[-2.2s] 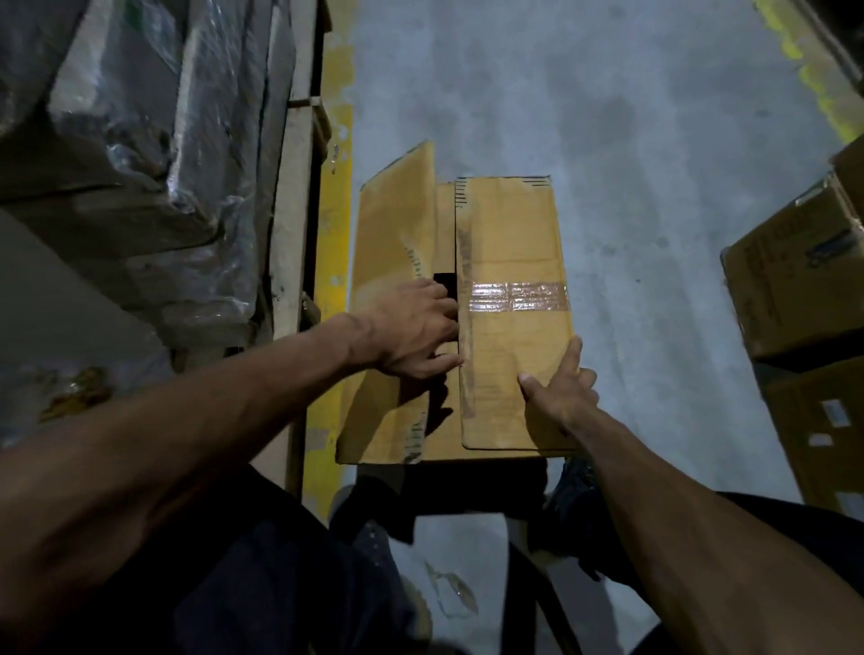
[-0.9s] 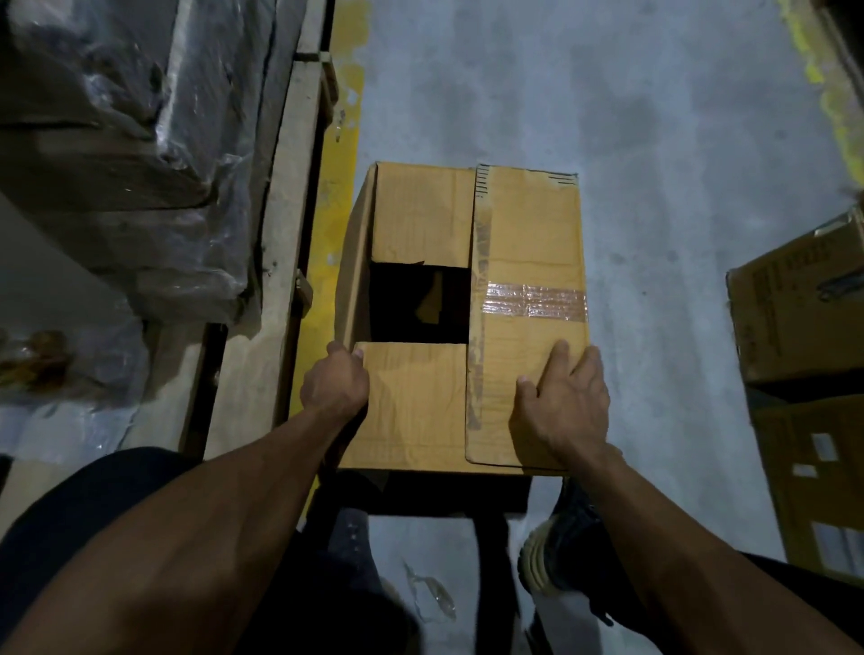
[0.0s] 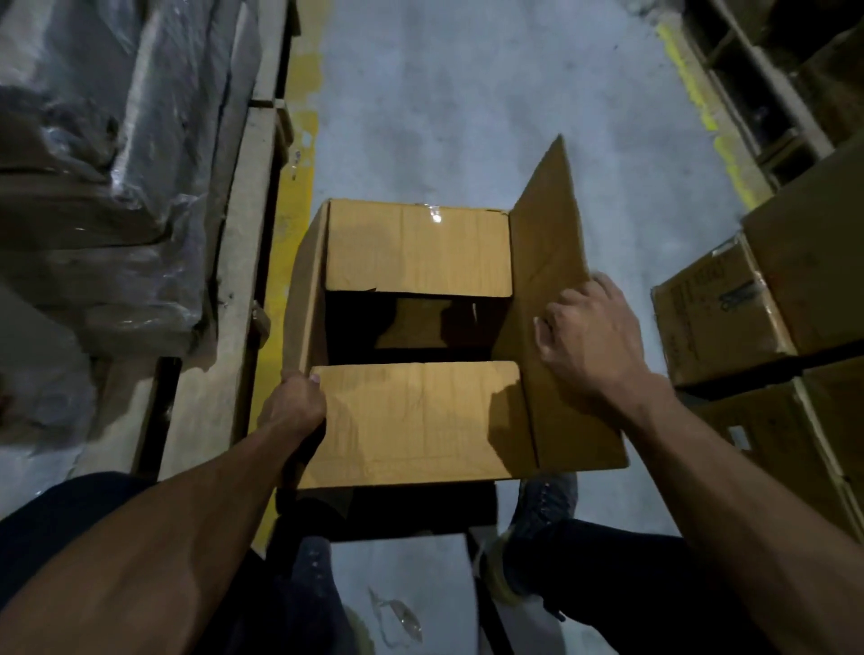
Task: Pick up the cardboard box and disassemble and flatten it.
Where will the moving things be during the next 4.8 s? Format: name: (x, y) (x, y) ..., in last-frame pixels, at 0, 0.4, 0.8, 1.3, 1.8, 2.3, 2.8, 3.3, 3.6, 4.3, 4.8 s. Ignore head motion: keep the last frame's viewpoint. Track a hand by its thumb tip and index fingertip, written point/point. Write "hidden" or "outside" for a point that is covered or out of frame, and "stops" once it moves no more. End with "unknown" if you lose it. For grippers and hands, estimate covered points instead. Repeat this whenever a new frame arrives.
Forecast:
brown cardboard box with tape strip and green-white label: (425, 338) (424, 344) (423, 325) (417, 308) (413, 305) (416, 341) (408, 349) (393, 378) (398, 373) (407, 336) (405, 352)
left hand: (311, 375)/(291, 380) (308, 375)/(289, 382) (311, 339)/(296, 353) (391, 322)/(373, 299) (403, 316)/(385, 315) (406, 481)/(392, 446) (390, 484)/(381, 474) (400, 427)/(386, 458) (348, 302)/(386, 322) (393, 180)/(404, 180) (429, 233)/(417, 221)
right hand: (540, 323)/(562, 340) (538, 361)/(559, 365) (532, 358)/(531, 378) (521, 345)/(520, 357) (524, 376)/(512, 372) (511, 377)/(527, 372) (510, 412)/(518, 409) (500, 422)/(511, 429) (500, 347)/(516, 339) (498, 343)/(507, 339) (496, 345)/(506, 335)

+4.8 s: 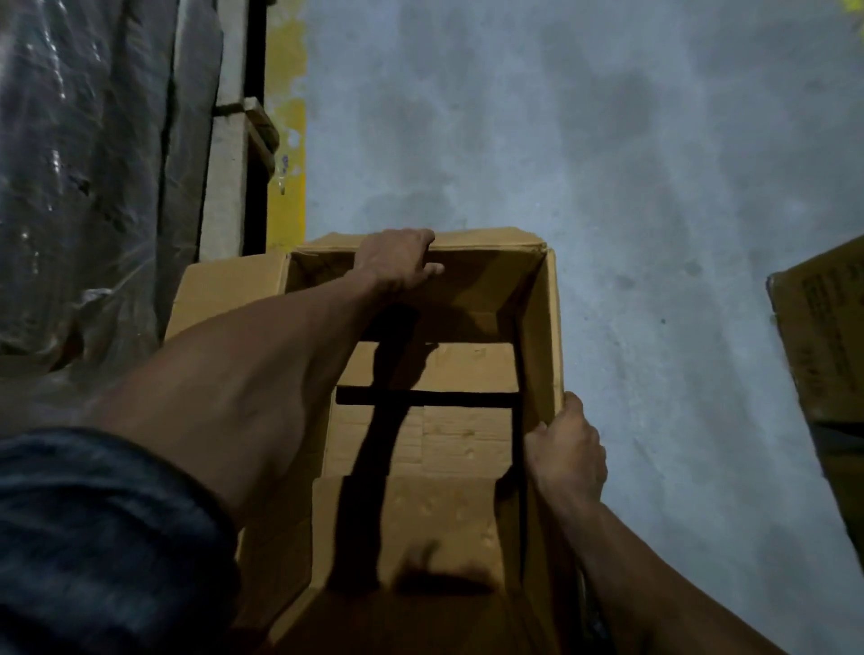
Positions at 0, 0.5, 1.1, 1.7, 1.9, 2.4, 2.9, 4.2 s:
brown cardboard box with tape strip and green-white label: (419, 439) (418, 439) (410, 460) (418, 501) (428, 502) (498, 524) (461, 448) (697, 568)
left hand: (439, 265)/(423, 247) (419, 273)/(411, 235) (278, 474)/(249, 434) (255, 483)/(236, 445) (238, 473)/(226, 434) (298, 444)/(243, 349) (547, 576)/(531, 518) (416, 617)/(441, 483)
right hand: (545, 425)/(558, 403) (543, 427)/(559, 406) (545, 487)/(568, 468) (579, 525)/(581, 513) (632, 532)/(635, 534) (840, 587)/(834, 588) outside outside

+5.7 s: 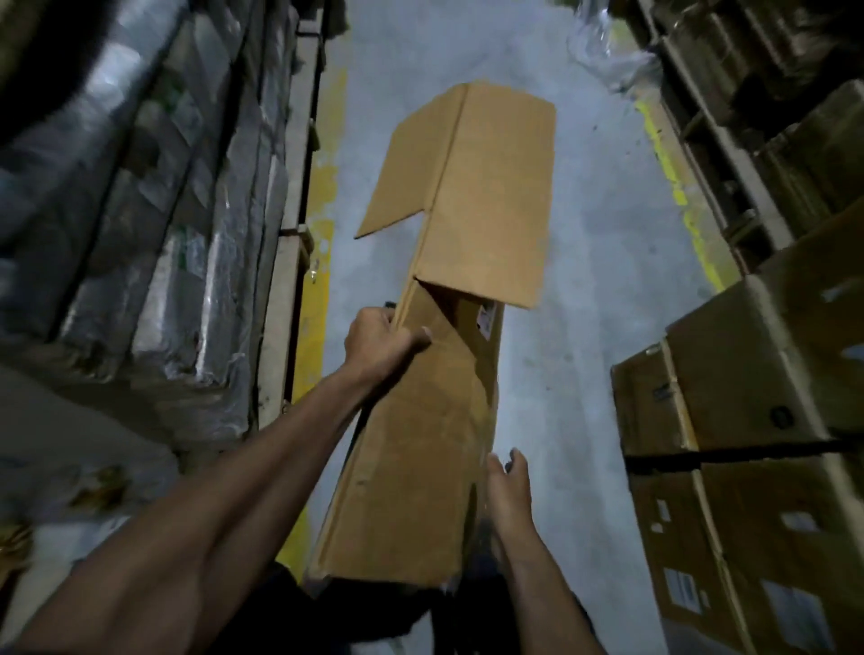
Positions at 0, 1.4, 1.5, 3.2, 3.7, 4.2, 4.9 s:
brown cardboard box with tape strip and green-white label: (439, 344) (555, 31) (546, 20) (507, 183) (536, 103) outside outside
left hand: (433, 336)/(411, 350) outside outside (334, 169)/(308, 180) outside unknown
right hand: (493, 452)/(513, 445) (619, 47)/(616, 66) (616, 48)/(612, 69) (590, 172)/(594, 194) unknown

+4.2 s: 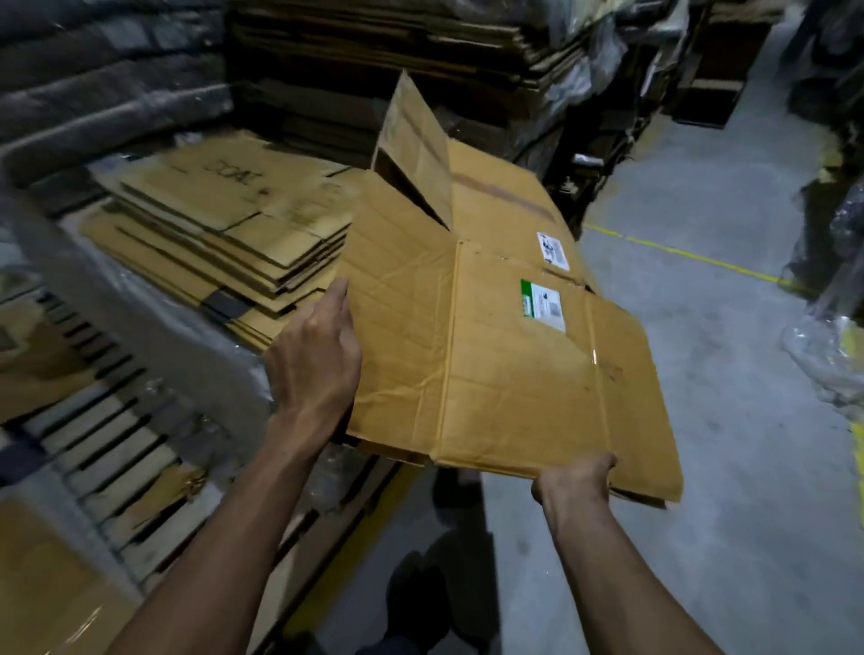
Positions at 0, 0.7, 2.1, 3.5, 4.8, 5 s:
brown cardboard box with tape strip and green-white label: (499, 324) (358, 241) (335, 148) (296, 139) hidden hidden
left hand: (346, 300)/(340, 269) (301, 335)/(288, 336) (243, 211)/(227, 219) (324, 209)/(304, 214) (714, 345)/(710, 342) outside
right hand: (604, 449)/(578, 464) (470, 292)/(463, 299) (407, 180)/(404, 185) (366, 199)/(360, 190) (752, 420)/(806, 470) outside

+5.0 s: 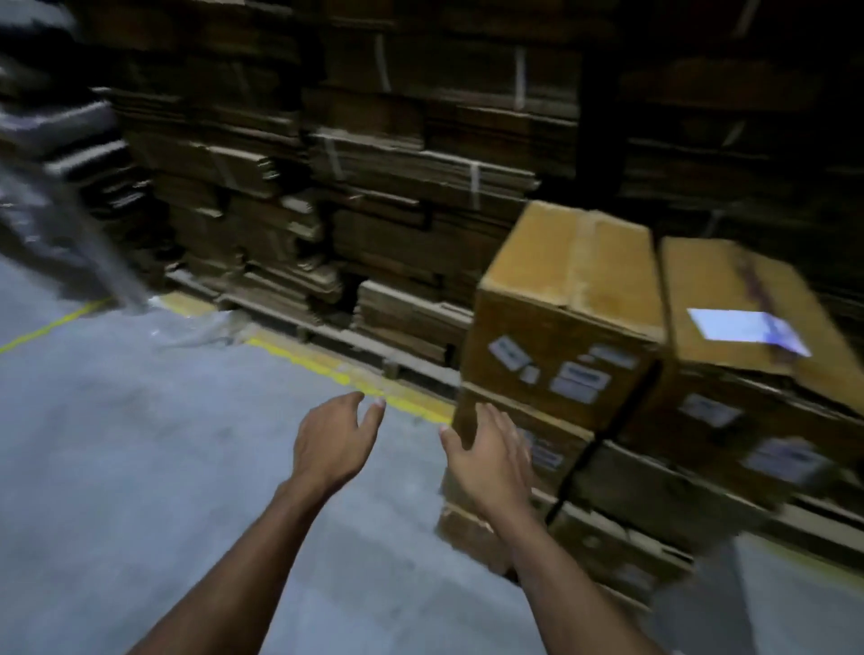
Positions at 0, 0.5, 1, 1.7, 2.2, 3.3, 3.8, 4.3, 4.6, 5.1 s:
worn cardboard box with boAt logo: (567, 311) (567, 311) (560, 297) (561, 297) (519, 307) outside outside outside outside outside
left hand: (379, 398)/(361, 396) (519, 243)/(491, 252) (534, 247)/(501, 257) (531, 246)/(503, 263) (477, 244)/(442, 267) outside outside outside outside outside
right hand: (447, 419)/(484, 397) (595, 277)/(634, 290) (610, 263)/(648, 272) (605, 265)/(642, 278) (578, 255)/(616, 255) (387, 547)/(400, 478) outside outside outside outside

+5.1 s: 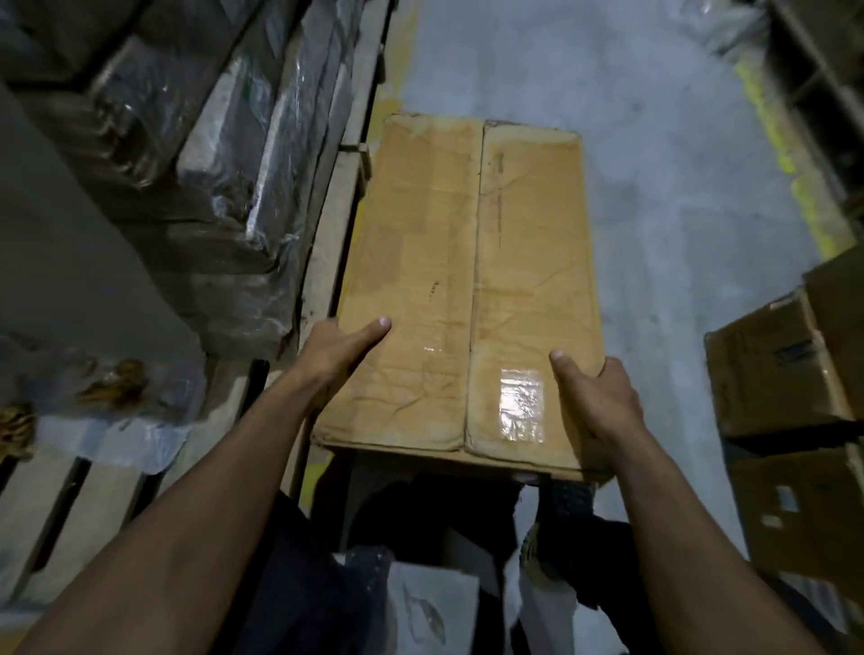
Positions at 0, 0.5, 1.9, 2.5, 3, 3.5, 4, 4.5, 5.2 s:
worn cardboard box with boAt logo: (470, 297) (479, 304) (460, 333) (471, 327) (493, 345) (487, 345) (484, 341) (483, 324) (459, 334)
left hand: (390, 322)/(379, 326) (405, 340)/(395, 337) (424, 375)/(385, 343) (345, 341)/(315, 365) (423, 357)/(418, 377) (454, 411)/(385, 378) (453, 411)/(403, 400) (495, 358)/(451, 329) (462, 401)/(449, 371)
right hand: (560, 346)/(587, 363) (588, 359)/(595, 391) (529, 385)/(549, 388) (559, 380)/(570, 390) (554, 389)/(570, 398) (548, 383)/(567, 385) (522, 403)/(572, 401) (586, 394)/(537, 404) (549, 399)/(545, 410)

